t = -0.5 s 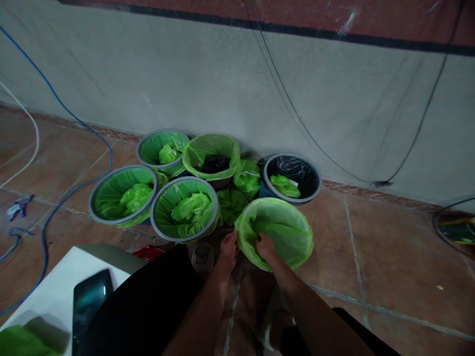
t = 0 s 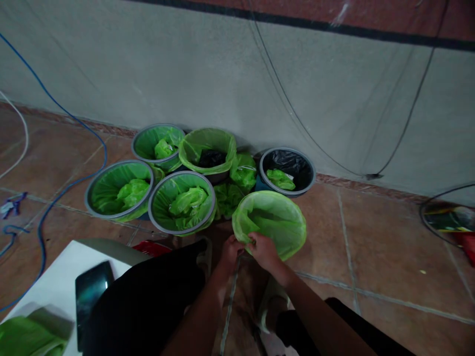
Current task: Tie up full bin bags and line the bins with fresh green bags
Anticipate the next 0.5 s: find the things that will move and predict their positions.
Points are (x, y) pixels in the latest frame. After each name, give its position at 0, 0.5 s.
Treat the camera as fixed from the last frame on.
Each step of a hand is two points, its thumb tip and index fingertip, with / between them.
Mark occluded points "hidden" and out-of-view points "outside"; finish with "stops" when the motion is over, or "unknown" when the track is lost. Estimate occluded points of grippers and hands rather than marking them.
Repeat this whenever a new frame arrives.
right hand: (248, 244)/(246, 240) (259, 238)/(254, 237)

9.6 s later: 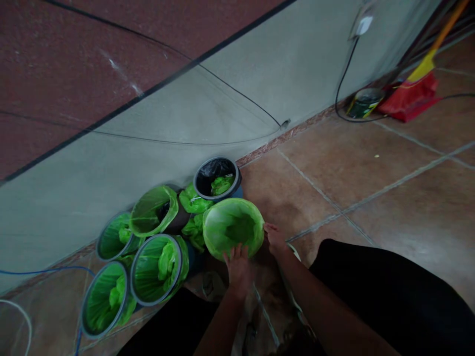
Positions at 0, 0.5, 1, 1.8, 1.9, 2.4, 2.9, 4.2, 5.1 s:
left hand: (248, 261)/(248, 248) (255, 246)/(257, 244) (251, 254)/(255, 252) (239, 269)/(239, 247) (249, 260)/(246, 243) (238, 259)/(244, 260) (224, 265)/(230, 266) (246, 209)/(249, 212) (233, 201)/(237, 201)
right hand: (261, 224)/(263, 226) (261, 225)/(261, 227) (262, 229)/(260, 230) (261, 229)/(258, 233) (262, 226)/(259, 230) (273, 225)/(267, 232) (255, 211)/(254, 213) (256, 209)/(259, 204) (250, 208)/(248, 205)

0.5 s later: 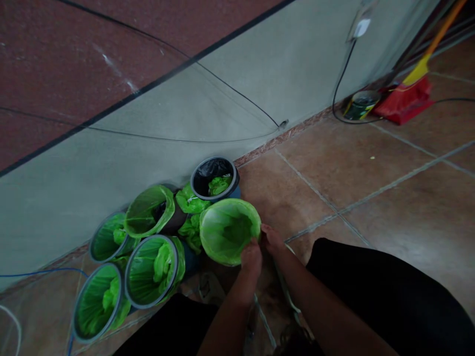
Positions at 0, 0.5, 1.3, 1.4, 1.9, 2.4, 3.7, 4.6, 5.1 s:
left hand: (252, 247)/(254, 246) (249, 255)/(252, 253) (236, 270)/(236, 249) (246, 262)/(243, 244) (235, 261)/(241, 262) (221, 267)/(226, 268) (243, 210)/(246, 213) (231, 202)/(235, 202) (240, 230)/(239, 218)
right hand: (258, 226)/(259, 229) (259, 230)/(258, 231) (259, 230)/(256, 234) (259, 228)/(256, 231) (270, 226)/(265, 234) (252, 212)/(251, 214) (253, 210)/(257, 205) (247, 209)/(246, 206) (271, 215)/(267, 219)

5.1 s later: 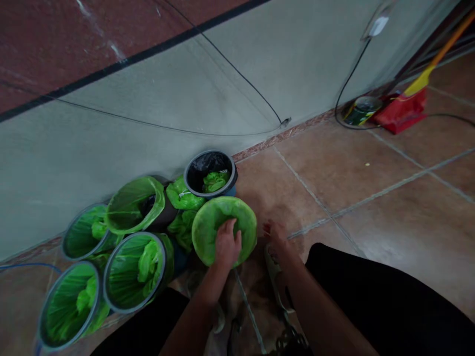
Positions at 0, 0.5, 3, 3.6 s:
left hand: (236, 231)/(235, 218) (245, 219)/(247, 218) (202, 216)/(195, 207) (212, 208)/(211, 207)
right hand: (269, 216)/(264, 219) (261, 214)/(256, 214) (234, 200)/(238, 194) (221, 203)/(226, 202)

